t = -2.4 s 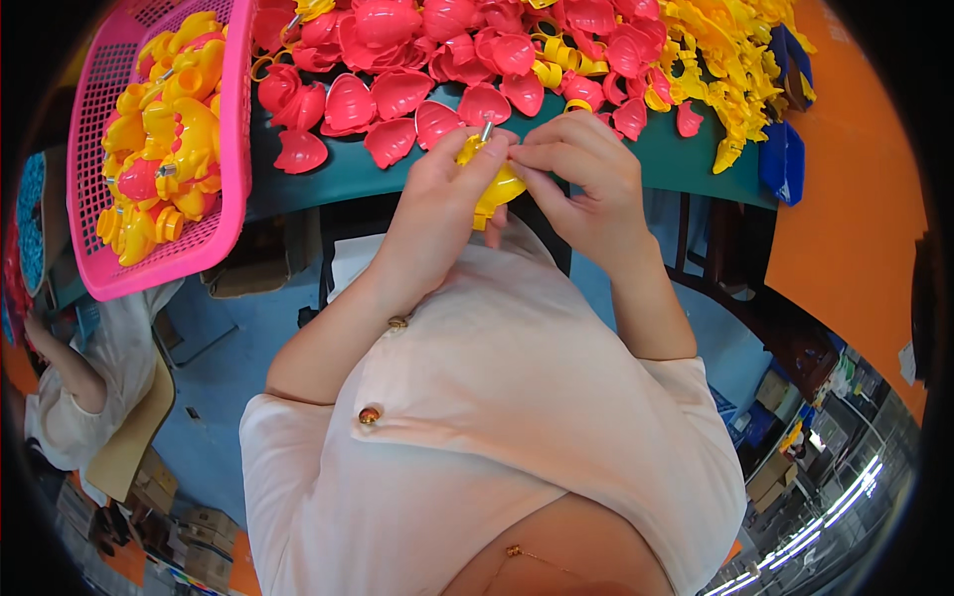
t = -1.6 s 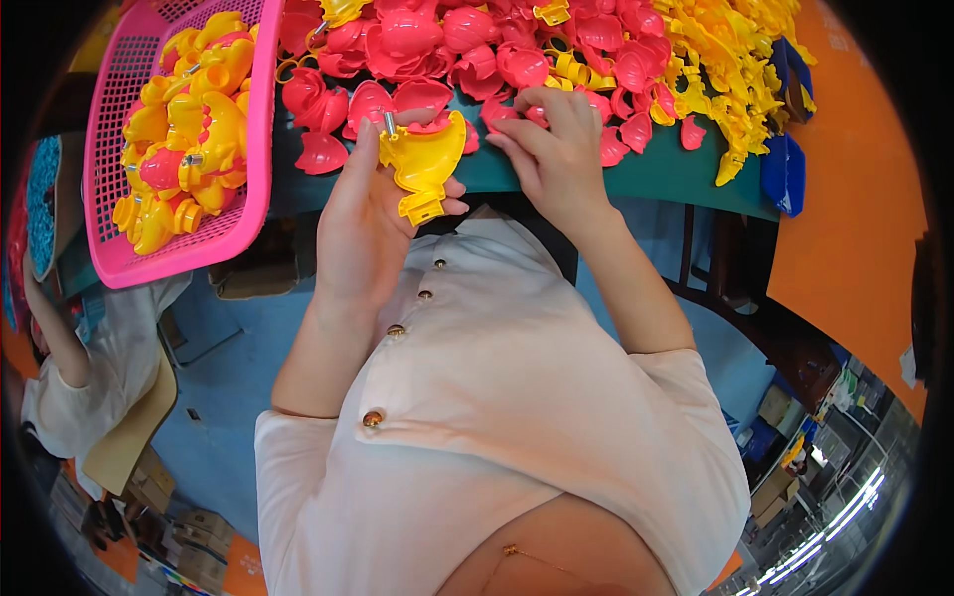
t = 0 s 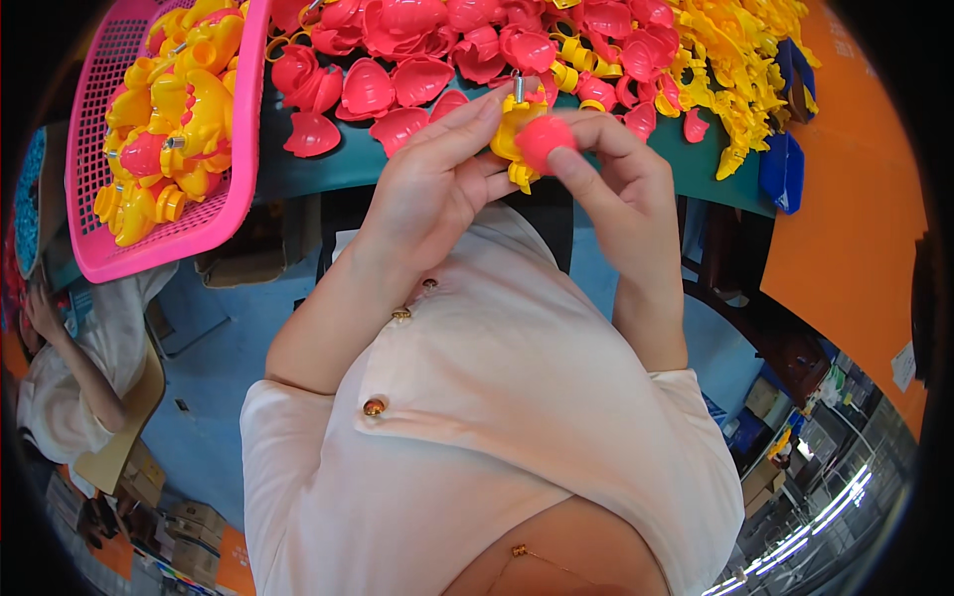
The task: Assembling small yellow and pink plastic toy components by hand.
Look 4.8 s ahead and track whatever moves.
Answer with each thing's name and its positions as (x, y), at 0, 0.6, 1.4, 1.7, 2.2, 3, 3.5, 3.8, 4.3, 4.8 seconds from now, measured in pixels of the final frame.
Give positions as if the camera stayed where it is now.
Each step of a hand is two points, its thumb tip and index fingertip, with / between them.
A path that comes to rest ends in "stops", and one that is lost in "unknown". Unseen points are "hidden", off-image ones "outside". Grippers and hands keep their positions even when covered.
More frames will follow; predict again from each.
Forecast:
yellow toy half-shell with metal pin: (513, 134) (513, 146) (536, 141) (538, 140) (567, 127) (561, 159) (558, 150) (567, 158) (593, 163) (609, 158)
pink domed toy shell: (544, 143) (536, 145) (561, 143) (565, 142) (557, 147) (543, 155) (541, 146) (550, 157) (575, 164) (590, 159)
yellow toy half-shell: hidden hidden hidden hidden hidden hidden (709, 133) (661, 161) (702, 174) (657, 173)
left hand: (485, 98)/(521, 88) (496, 104)/(532, 95) (517, 92)/(556, 86) (522, 96)/(563, 88) (537, 112)/(565, 100) (525, 138)/(548, 142) (517, 129)/(541, 129) (526, 139)/(551, 138) (550, 140)/(568, 137) (575, 135)/(576, 123)
right hand: (546, 160)/(543, 137) (551, 157)/(556, 118) (570, 151)/(578, 134) (575, 152)/(585, 132) (550, 165)/(565, 142) (696, 107)/(705, 96) (724, 137)/(715, 125) (676, 181)/(677, 172) (672, 206)/(708, 145) (612, 228)/(674, 134)

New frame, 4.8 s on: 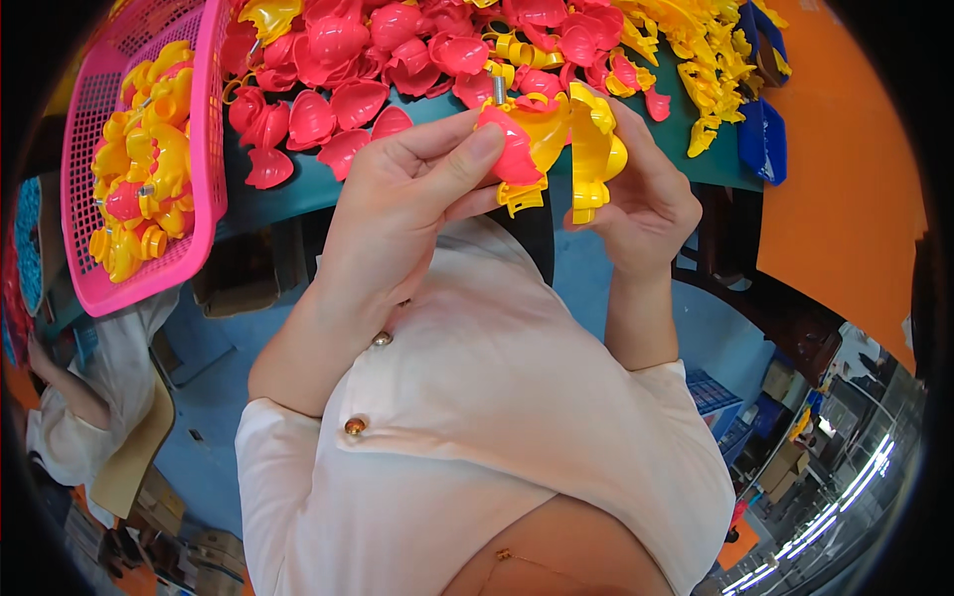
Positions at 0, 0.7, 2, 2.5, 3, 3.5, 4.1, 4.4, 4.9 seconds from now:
yellow toy half-shell with metal pin: (540, 146) (489, 135) (483, 161) (394, 198) (454, 172) (457, 167) (458, 170) hidden hidden
yellow toy half-shell: (593, 152) (539, 159) (526, 179) (416, 186) (474, 166) (469, 155) hidden hidden hidden
yellow plastic ring: (535, 104) (535, 104) (535, 104) (535, 104) (513, 119) (479, 172) (464, 168) (456, 177) hidden
left hand: (490, 129)/(507, 117) (528, 165)/(515, 110) (528, 214)/(505, 95) (476, 177)/(459, 169) (507, 175)/(478, 159) (491, 176)/(471, 153) (488, 177)/(468, 153) (485, 185)/(470, 165) (120, 119)/(70, 152)
right hand: (555, 219)/(605, 108) (524, 222)/(541, 126) (550, 174)/(521, 129) (538, 137)/(545, 116) (527, 120)/(531, 105) (495, 185)/(485, 136) (490, 184)/(477, 146) (476, 198)/(464, 166) (563, 21)/(552, 1)

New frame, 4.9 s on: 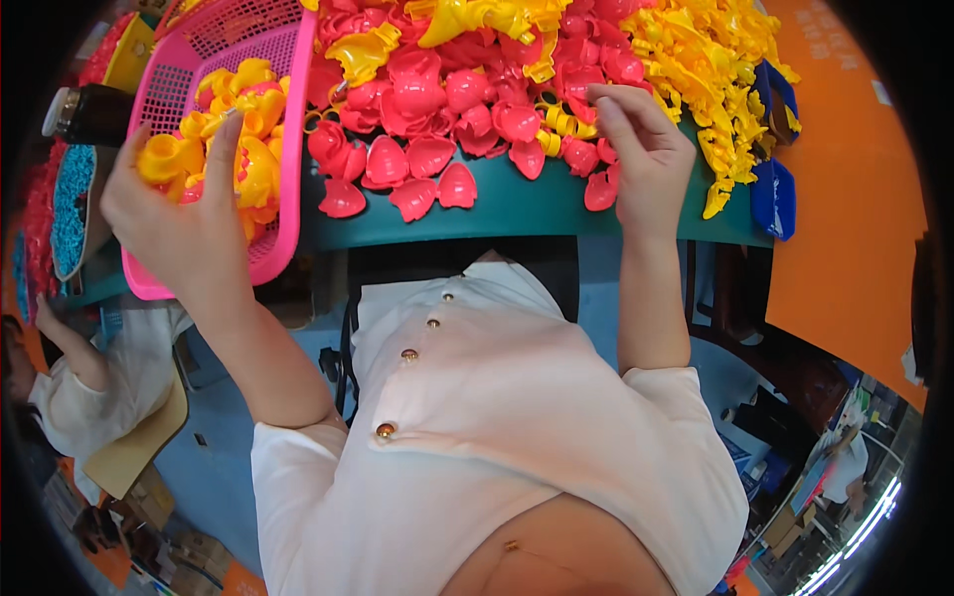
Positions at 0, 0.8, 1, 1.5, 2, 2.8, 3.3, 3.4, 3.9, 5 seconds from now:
yellow toy half-shell with metal pin: (525, 15) (563, 17) (544, 155) (501, 221) (516, 220) (526, 229) (501, 209) (493, 206) (476, 202) (456, 199)
small pink toy insert: hidden hidden hidden (579, 152) (573, 156) (549, 223) (512, 184) (503, 178) (485, 175) (463, 166)
left hand: (222, 122)/(161, 134) (510, 185)/(512, 158) (496, 171)/(502, 136) (458, 194)/(493, 193) (495, 183)/(514, 193) (538, 209)/(530, 209) (474, 174)/(503, 175) (451, 170)/(496, 171) (439, 177)/(477, 168) (409, 179)/(454, 162)
right hand: (604, 103)/(597, 84) (603, 33)/(596, 25) (570, 171)/(564, 172) (580, 168)/(587, 155) (571, 165)/(580, 150) (550, 229)/(547, 218) (567, 173)/(570, 159) (561, 181)/(566, 169) (551, 164)/(553, 151) (521, 150)/(515, 138)

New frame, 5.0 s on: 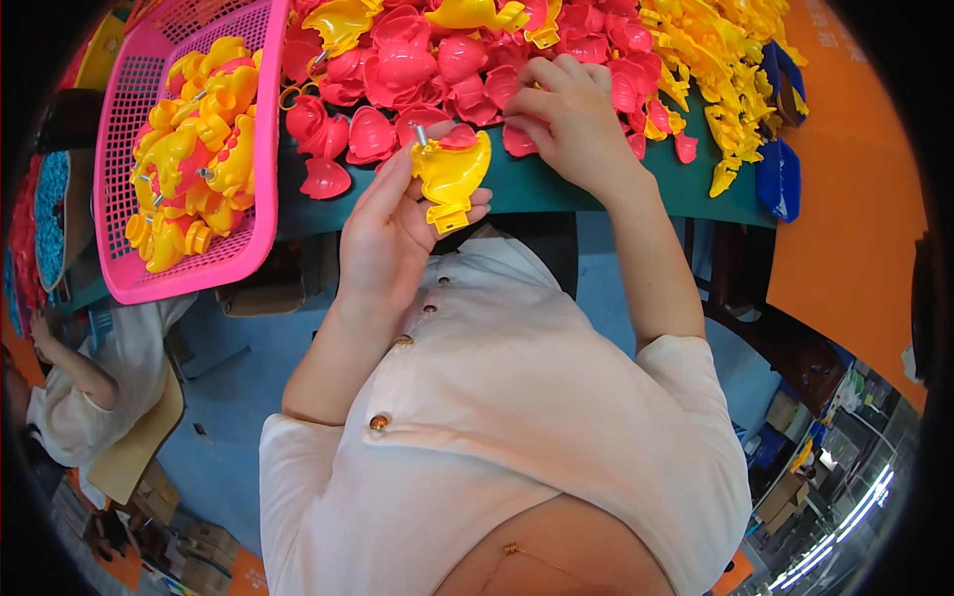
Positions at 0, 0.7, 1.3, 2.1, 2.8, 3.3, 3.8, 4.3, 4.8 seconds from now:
yellow toy half-shell with metal pin: (452, 176) (475, 167) (498, 174) (533, 167) (526, 168) (528, 175) (557, 165) (544, 196) (552, 190)
small pink toy insert: (458, 139) (480, 134) (515, 149) (544, 137) (549, 137) (556, 148) (564, 152) (551, 165) (554, 161)
pink domed toy shell: (520, 139) (536, 157) (534, 190) (552, 211) (546, 196) (541, 184) (543, 183) (516, 198) (525, 194)
yellow toy half-shell: (724, 176) (724, 176) (724, 176) (724, 176) (724, 176) (724, 176) (724, 176) (731, 178) (692, 171)
left hand: (399, 154)/(448, 134) (466, 158)/(473, 126) (547, 200)/(516, 143) (501, 142)/(537, 130) (500, 142)/(538, 132) (508, 146)/(545, 146) (536, 165)/(551, 146) (505, 177)/(533, 180) (512, 178)/(537, 174)
right hand: (520, 121)/(514, 109) (549, 186)/(553, 165) (562, 210)/(539, 170) (566, 227)/(576, 179) unknown

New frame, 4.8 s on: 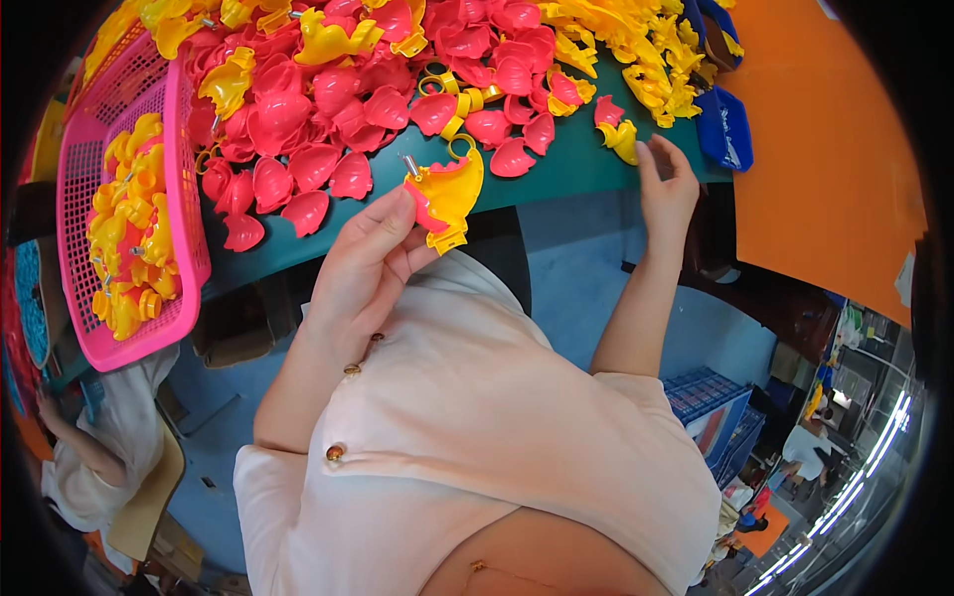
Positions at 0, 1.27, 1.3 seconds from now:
yellow toy half-shell with metal pin: (450, 197) (428, 195) (429, 196)
small pink toy insert: (446, 167) (417, 162) (418, 162)
yellow toy half-shell: (620, 140) (447, 201) (447, 202)
left hand: (402, 195)/(436, 184) (386, 201)/(407, 173) (388, 200)/(409, 172)
right hand: (629, 147)/(656, 135) (455, 260)/(473, 135) (456, 261)/(474, 135)

